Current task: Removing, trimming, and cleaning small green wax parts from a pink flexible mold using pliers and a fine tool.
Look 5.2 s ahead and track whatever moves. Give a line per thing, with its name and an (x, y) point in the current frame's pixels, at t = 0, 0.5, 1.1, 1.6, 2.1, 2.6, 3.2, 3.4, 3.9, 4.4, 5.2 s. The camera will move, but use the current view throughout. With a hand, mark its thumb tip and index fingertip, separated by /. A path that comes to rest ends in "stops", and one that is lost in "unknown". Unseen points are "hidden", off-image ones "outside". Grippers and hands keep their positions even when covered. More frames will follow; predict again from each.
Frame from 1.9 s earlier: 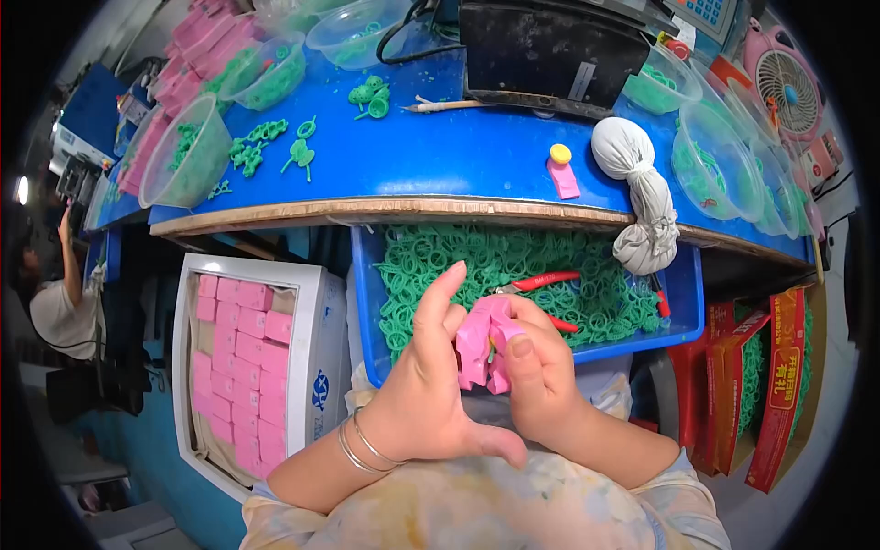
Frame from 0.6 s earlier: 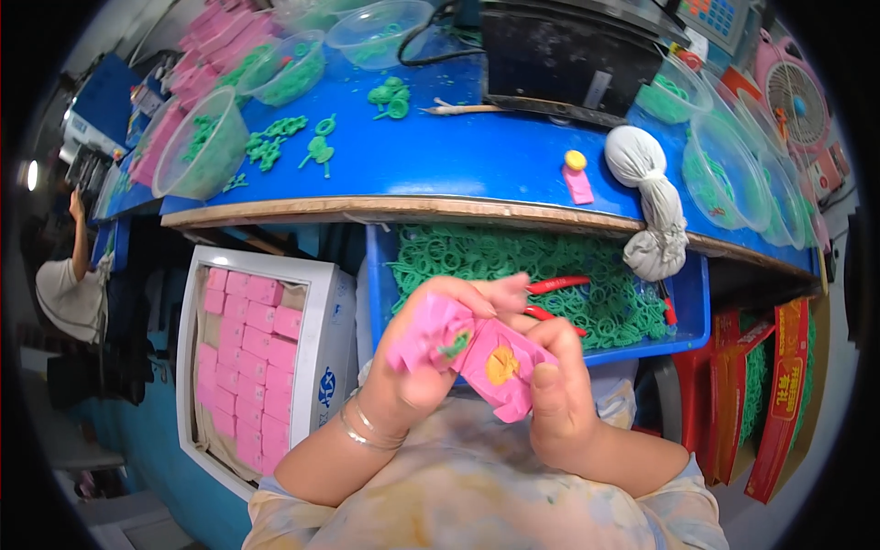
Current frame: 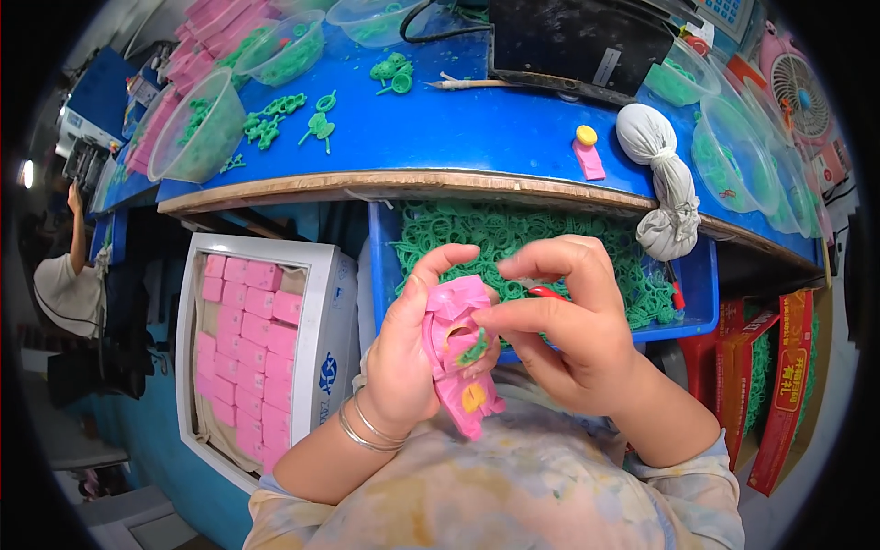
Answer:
pink flexible mold: (461, 355) (462, 366) (426, 333) (479, 397) (473, 383) (471, 381) (474, 381) (479, 390) (472, 402) (481, 405) (427, 399)
green wax ring: (473, 351) (451, 332) (465, 367) (484, 333) (473, 329) (464, 307) (470, 323) (481, 343) (459, 344) (469, 343) (408, 335)
red-handled cutting pliers: (545, 293) (545, 293) (545, 293) (545, 293) (554, 278) (544, 323) (555, 296) (543, 286) stops
wooden-handled fine blade: (473, 84) (473, 84) (473, 84) (473, 84) (473, 84) (473, 84) (473, 84) (473, 84) (473, 84) (473, 84) (439, 96)
left hand: (403, 267)/(469, 251) (399, 262)/(488, 253) (477, 373)/(403, 274) (483, 349)/(491, 313) (469, 342)/(482, 310) (455, 312)/(466, 300) (467, 336)/(473, 307) (475, 355)/(488, 323) (464, 361)/(470, 332) (471, 356)/(481, 328) (411, 352)/(416, 319)
right hand: (510, 337)/(494, 311) (501, 326)/(500, 330) (455, 386)/(462, 366) (520, 322)/(523, 302) (569, 295)/(586, 297) (543, 353)/(551, 351) (547, 314)/(566, 315) (548, 302)/(568, 283) (593, 305)/(621, 296) (627, 232)/(639, 191) (475, 105)/(472, 92)

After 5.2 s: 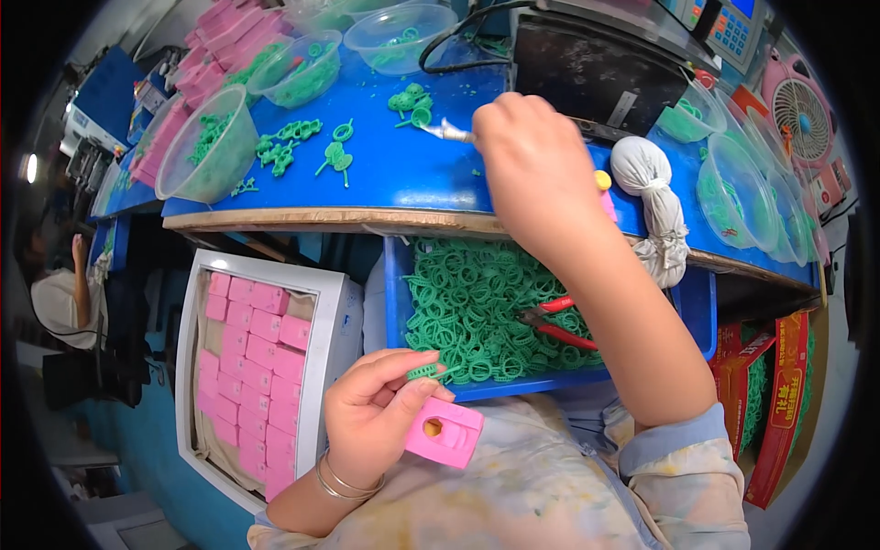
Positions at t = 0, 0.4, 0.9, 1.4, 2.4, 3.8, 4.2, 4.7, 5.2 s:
pink flexible mold: (443, 432) (471, 425) (492, 446) (501, 451) (501, 440) stops
green wax ring: (425, 371) (472, 371) (497, 394) (507, 399) stops
wooden-handled fine blade: (458, 133) (622, 350) (620, 388) (623, 387) (611, 434) (596, 448) (609, 444) (610, 423) (607, 434)
left hand: (427, 387)/(433, 356) (472, 387)/(481, 354) (498, 406)/(512, 377) (506, 412)/(522, 384) (503, 414)/(520, 382) (502, 410)/(521, 379) (501, 409)/(517, 384) (501, 409)/(519, 386) (494, 410)/(516, 385)
right hand: (494, 145)/(491, 132) (613, 340)/(590, 308) (566, 411)/(556, 390) (551, 399)/(555, 384) (542, 423)/(554, 386) (537, 425)/(541, 417) (538, 428)/(550, 414) (538, 414)/(554, 402) (546, 422)/(555, 409)

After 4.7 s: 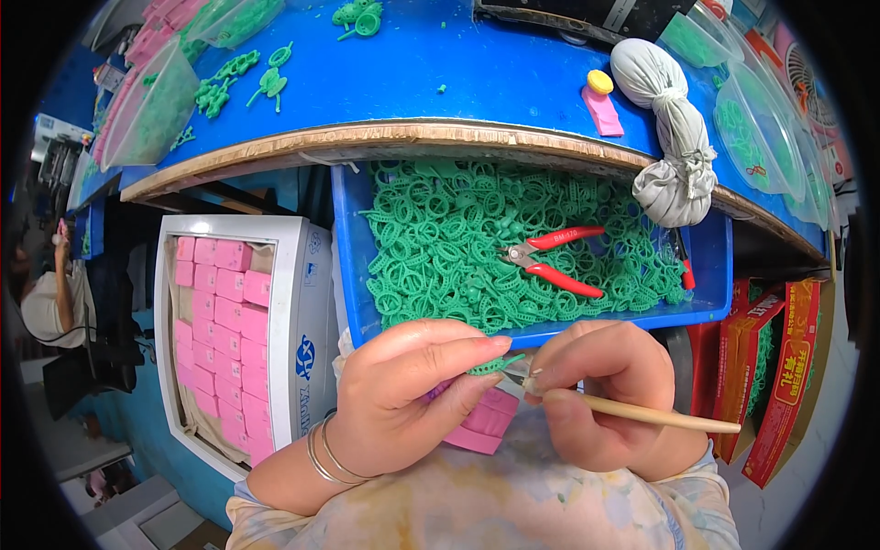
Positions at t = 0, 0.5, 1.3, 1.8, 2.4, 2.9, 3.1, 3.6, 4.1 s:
wooden-handled fine blade: (623, 410) (618, 424) (581, 471) (632, 402) (603, 429) (608, 408) (610, 405) (626, 409) (621, 415)
right hand: (525, 390)/(547, 375) (536, 398)/(549, 386) (497, 416)/(504, 396) (554, 397)/(555, 354) (534, 397)/(533, 379) (534, 395)/(540, 371) (543, 392)/(542, 371) (565, 398)/(560, 372) (570, 410)/(553, 381)

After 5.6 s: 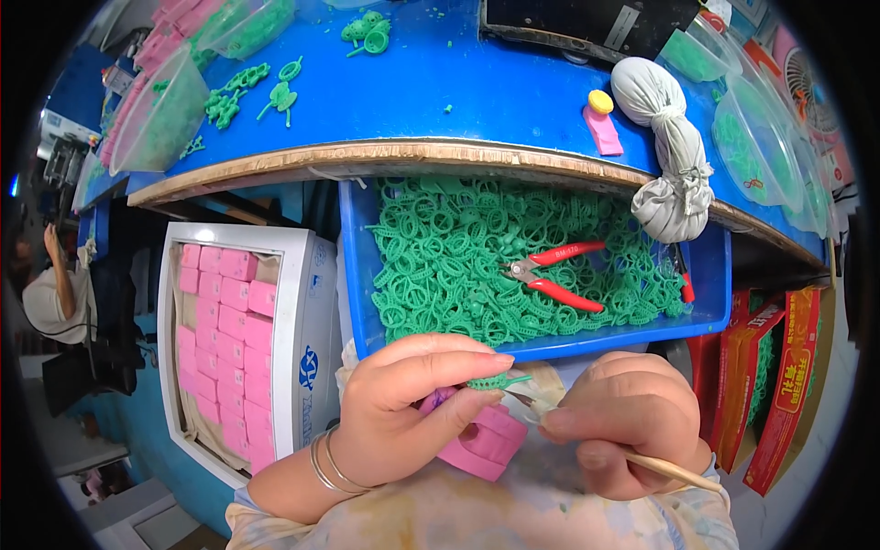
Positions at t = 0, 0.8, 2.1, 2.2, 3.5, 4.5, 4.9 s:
green wax ring: (490, 381) (489, 379) (503, 380) (503, 381) (501, 371) (505, 373) (497, 360)
wooden-handled fine blade: (630, 456) (625, 457) (649, 417) (649, 417) (649, 423) (642, 406) (662, 270)
left hand: (478, 394)/(498, 366) (480, 391)/(497, 361) (495, 397)/(518, 365) (495, 398)/(518, 365) (489, 381)/(509, 357) (493, 380)/(512, 358) (489, 383)/(503, 333)
right hand: (545, 455)/(543, 421) (537, 451)/(535, 418) (566, 425)/(573, 400) (565, 424)/(572, 398) (573, 418)/(590, 398) (566, 405)/(577, 393) (633, 275)/(624, 220)

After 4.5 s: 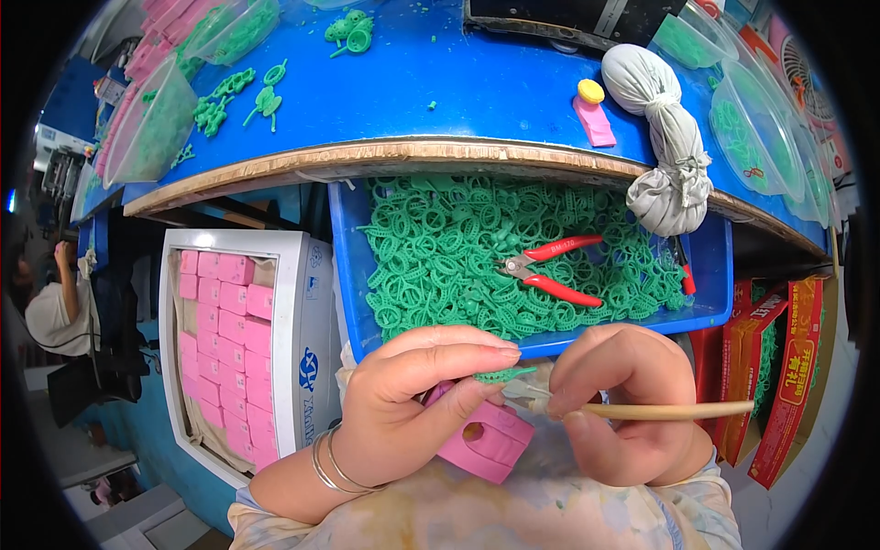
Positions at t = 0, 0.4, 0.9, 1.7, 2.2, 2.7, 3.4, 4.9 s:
pink flexible mold: (484, 439) (481, 436) (452, 431) (462, 444) (461, 435) (451, 432) (437, 428) (460, 445)
green wax ring: (498, 375) (490, 361) (453, 353) (478, 379) (484, 388) (484, 395) (476, 368) (491, 389)
wooden-handled fine blade: (635, 411) (655, 269) (508, 100) stops
left hand: (486, 382)/(504, 360) (482, 385)/(495, 334) (454, 380)/(449, 324) (489, 420)/(472, 343) (447, 393)/(473, 360) (443, 395)/(466, 371) (462, 402)/(459, 358) (479, 414)/(480, 372)
right hand: (559, 408)/(569, 397) (627, 274)/(616, 216) (572, 217)/(549, 135) (510, 370)/(510, 375) (515, 412)/(513, 387) (517, 420)/(512, 395) (497, 399)/(513, 369) (511, 363)/(514, 378)

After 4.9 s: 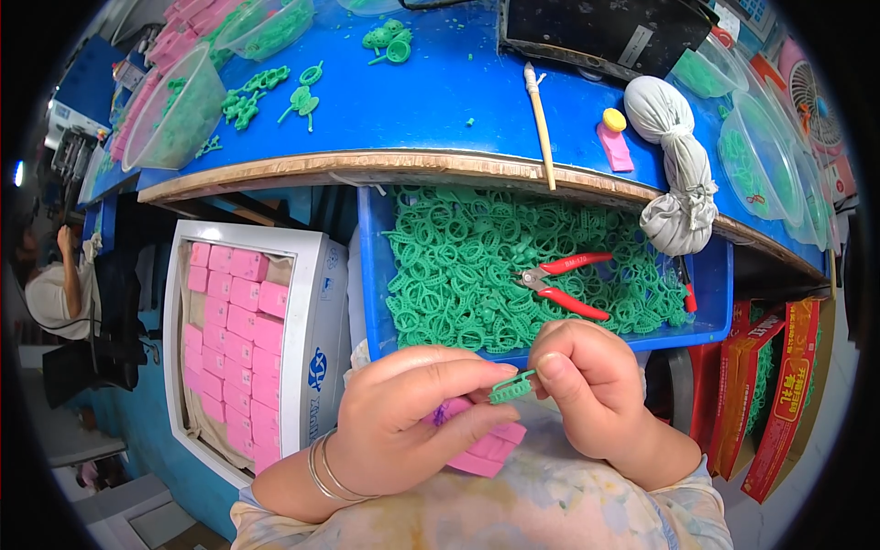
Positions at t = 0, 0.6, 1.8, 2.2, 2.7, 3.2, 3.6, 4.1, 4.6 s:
pink flexible mold: (481, 441) (482, 441) (486, 434) (508, 381) (546, 373) (504, 393) (520, 349) (538, 398) (536, 400)
green wax ring: (512, 389) (511, 390) (495, 373) hidden hidden hidden hidden hidden hidden
pink and yellow mold insert: (615, 140) (615, 140) (615, 140) (615, 140) (615, 140) (584, 148) (583, 321) (559, 356) (541, 379)
left hand: (498, 413)/(504, 372) (490, 409)/(495, 381) (484, 373)/(478, 348) outside (557, 427)/(553, 298) (501, 388)/(513, 327) (487, 340)/(524, 297) (516, 371)/(553, 322) (549, 400)/(539, 360)
right hand: (532, 365)/(533, 380) (526, 368)/(530, 384) (482, 402)/(453, 358) (515, 352)/(479, 344) (602, 268)/(534, 297) (596, 169)/(605, 146) (607, 338)/(599, 288) (572, 402)/(590, 383) (507, 418)/(564, 360)

